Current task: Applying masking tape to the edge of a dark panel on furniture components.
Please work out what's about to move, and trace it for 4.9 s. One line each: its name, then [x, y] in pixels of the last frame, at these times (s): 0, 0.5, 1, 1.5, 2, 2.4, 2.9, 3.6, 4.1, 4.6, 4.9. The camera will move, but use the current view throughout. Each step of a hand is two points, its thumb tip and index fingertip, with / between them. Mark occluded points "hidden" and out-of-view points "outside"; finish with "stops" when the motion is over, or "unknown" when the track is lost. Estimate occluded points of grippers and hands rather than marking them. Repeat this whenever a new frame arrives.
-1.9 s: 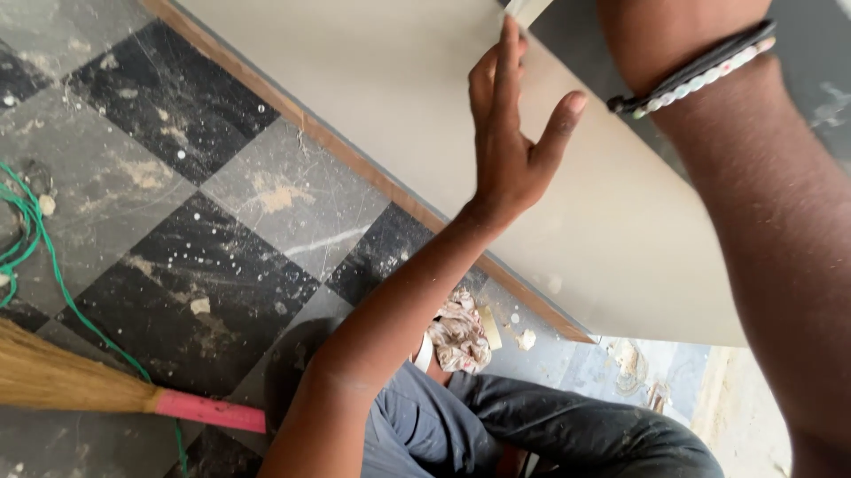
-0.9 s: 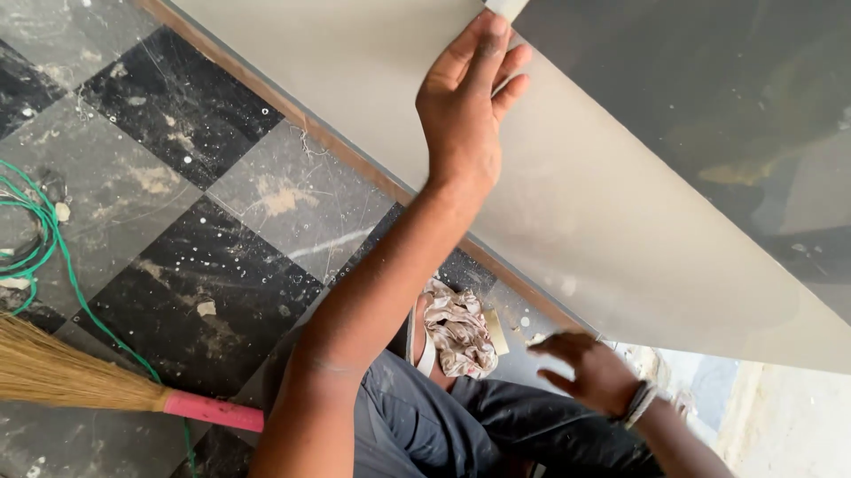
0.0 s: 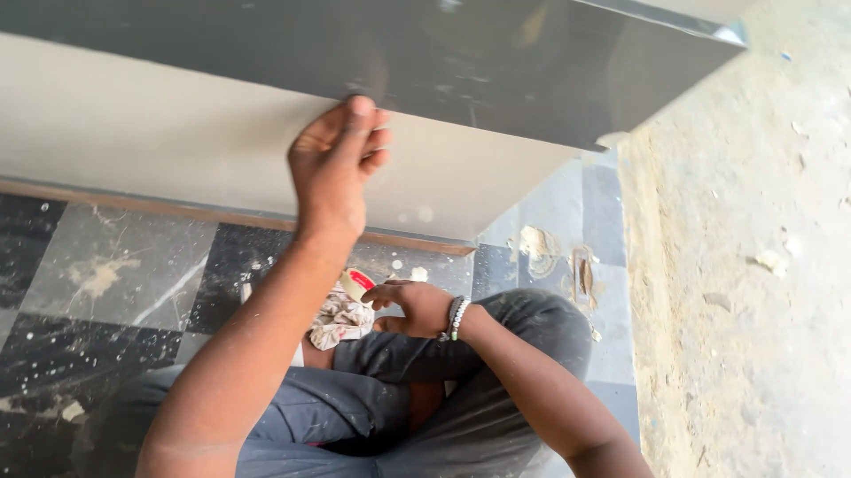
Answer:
masking tape roll with red core: [356, 284] [356, 284] [356, 284] [356, 284] [356, 284] [356, 284] [356, 284] [356, 284] [428, 273] [599, 248] [677, 83]
left hand: [364, 105]/[372, 108] [366, 99]/[373, 108] [494, 171]/[501, 129] [472, 118]/[564, 43] [471, 118]/[552, 45] [469, 112]/[546, 40] [463, 122]/[540, 55] [365, 232]/[369, 227] [424, 278]/[415, 235] [590, 198]/[568, 193] [666, 79]/[635, 69]
right hand: [381, 325]/[366, 295] [563, 166]/[553, 163] [556, 152]/[533, 153] [563, 166]/[580, 132] [554, 150]/[574, 132] [557, 150]/[577, 129] [508, 182]/[502, 184] [413, 320]/[408, 299] [418, 310]/[438, 299] [604, 283]/[585, 241] [665, 109]/[659, 56]

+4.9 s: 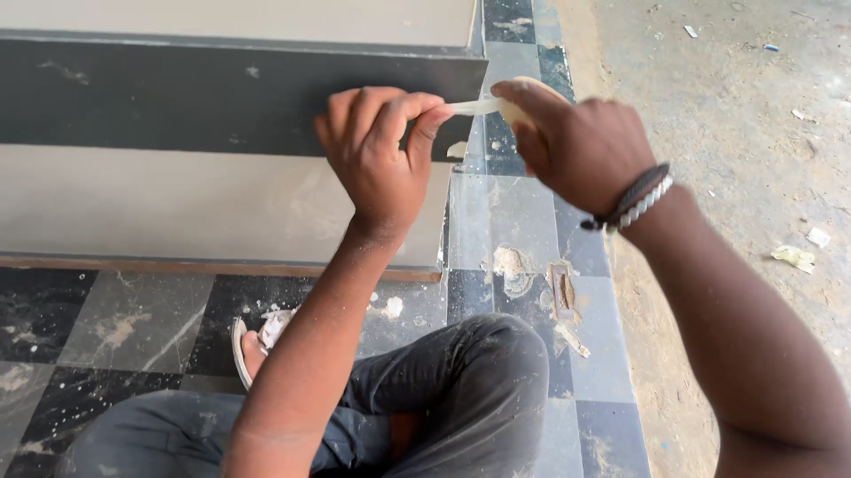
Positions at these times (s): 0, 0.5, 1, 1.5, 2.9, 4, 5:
masking tape roll with red core: [523, 104] [540, 99] [520, 86] [503, 87] [528, 276] [539, 267] [457, 301]
crumpled stained white rag: [277, 328] [277, 328] [277, 328] [277, 328] [277, 328] [277, 328] [377, 342]
long masking tape strip: [472, 108] [474, 108] [454, 101] [442, 106] [506, 100] stops
left hand: [459, 112]/[440, 110] [439, 111]/[420, 106] [429, 101]/[333, 87] [494, 97]/[465, 116] outside outside [383, 310]/[387, 287]
right hand: [521, 127]/[505, 85] [522, 107]/[514, 102] [500, 85]/[516, 115] [490, 90]/[501, 111] [548, 256]/[544, 240] [547, 245]/[545, 240] [453, 306]/[451, 280]

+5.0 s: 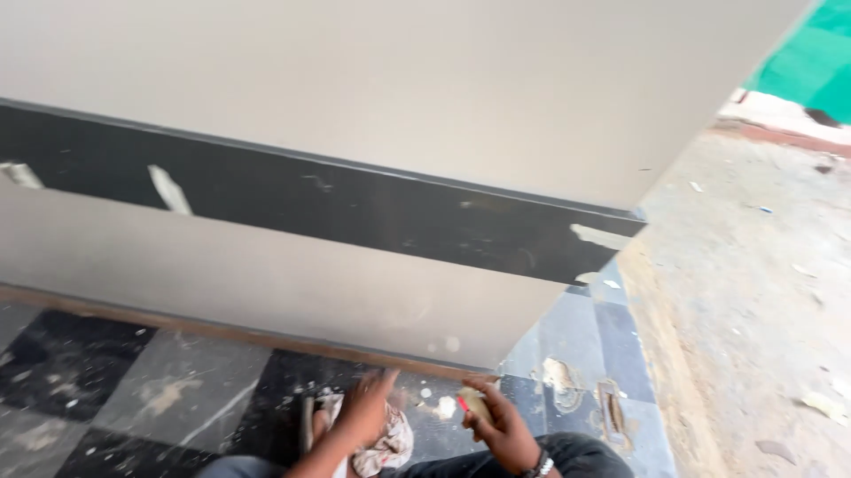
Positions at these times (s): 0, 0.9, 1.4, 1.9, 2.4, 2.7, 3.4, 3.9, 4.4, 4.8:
masking tape roll with red core: [473, 406] hidden hidden [475, 405] [443, 389] [460, 380] [475, 386] [433, 397] [437, 396] [441, 396]
crumpled stained white rag: [382, 441] [329, 146] outside [188, 277] [401, 416] [397, 409] stops
short masking tape piece: hidden hidden hidden hidden hidden hidden hidden hidden [321, 296] [413, 342]
left hand: [388, 403]/[393, 377] [385, 191]/[375, 157] outside [142, 226]/[157, 234] [385, 415]/[394, 393] [492, 449]/[453, 393] [488, 384]/[462, 337] [428, 389]/[426, 384] [318, 291]/[315, 291] [398, 339]/[399, 329]

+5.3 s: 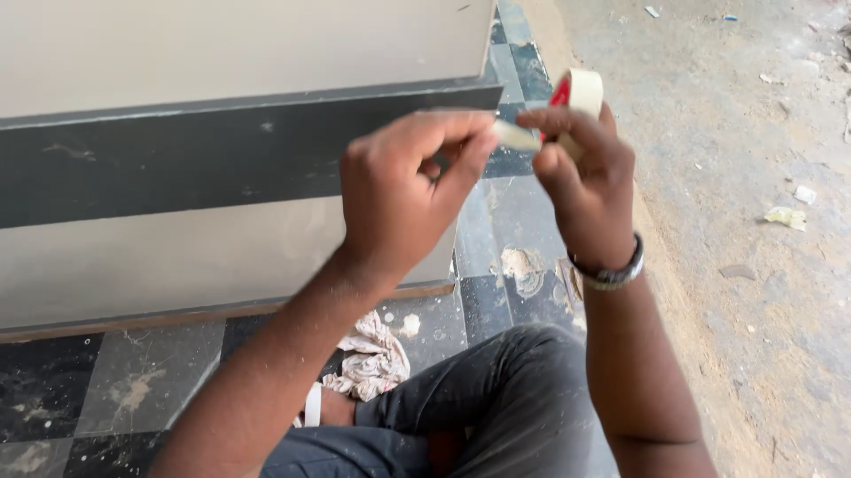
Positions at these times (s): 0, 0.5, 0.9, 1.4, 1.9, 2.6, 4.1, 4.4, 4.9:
masking tape roll with red core: [576, 109] [523, 73] [517, 88] [523, 66] [523, 68] [555, 106] [458, 301] [427, 323] [421, 319]
short masking tape piece: [515, 135] [517, 75] [507, 85] [495, 96] [505, 94] [494, 91] [494, 84] hidden hidden
left hand: [491, 136]/[485, 119] [527, 44]/[494, 61] [536, 67]/[496, 57] [492, 85]/[460, 90] [477, 97]/[494, 76] [483, 121]/[464, 94] [394, 307]/[394, 292] [393, 315]/[407, 318] [426, 353]/[406, 285]
right hand: [545, 160]/[533, 126] [517, 74]/[508, 97] [506, 93]/[507, 111] [503, 98]/[514, 77] [505, 94]/[511, 82] [512, 133]/[510, 107] [463, 316]/[497, 247] [438, 360]/[431, 284] [441, 357]/[431, 290]

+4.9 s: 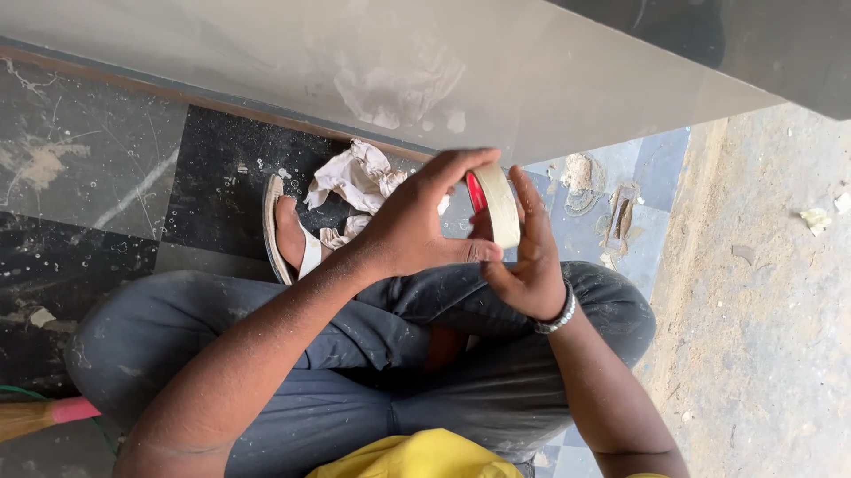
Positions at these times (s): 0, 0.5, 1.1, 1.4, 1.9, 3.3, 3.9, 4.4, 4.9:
masking tape roll with red core: [493, 206] [496, 208] [514, 218] [513, 223] [499, 226] [512, 213] [523, 222] [523, 223] [516, 227]
left hand: [498, 259]/[492, 150] [473, 202]/[473, 175] [473, 216]/[476, 189] [476, 214]/[474, 195] [459, 214]/[454, 201] [471, 188]/[451, 178] [461, 160]/[439, 175] [494, 226]/[496, 200] [496, 235]/[490, 206]
right hand: [491, 253]/[519, 171] [502, 241]/[491, 201] [512, 259]/[493, 239] [511, 255]/[492, 244] [503, 263]/[495, 259] [504, 251]/[497, 250] [506, 256]/[500, 250] [500, 258]/[501, 247] [496, 250]/[492, 250]

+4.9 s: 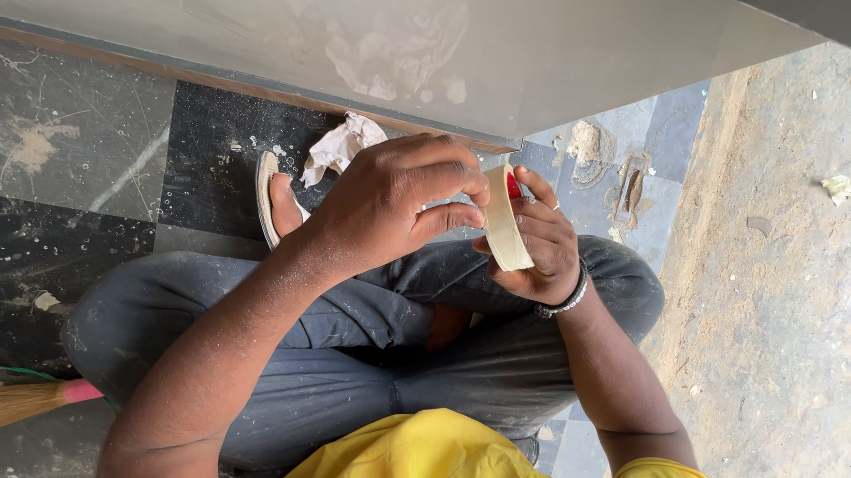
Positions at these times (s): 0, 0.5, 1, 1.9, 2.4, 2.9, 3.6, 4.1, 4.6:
masking tape roll with red core: [505, 218] [506, 218] [504, 219] [504, 212] [500, 214] [498, 210] [503, 197] stops
left hand: [483, 228]/[476, 198] [485, 224]/[476, 202] [484, 226]/[477, 198] [485, 223]/[470, 203] [477, 215]/[474, 196] [470, 202]/[461, 188] [470, 202]/[455, 191] [496, 239]/[473, 190] [496, 232]/[480, 175]
right hand: [485, 242]/[481, 242] [476, 257]/[480, 244] [475, 264]/[477, 245] [474, 251]/[472, 245] [478, 243]/[471, 239] [472, 239]/[474, 233] [485, 228]/[475, 222] [480, 232]/[487, 220] [488, 220]/[491, 211]

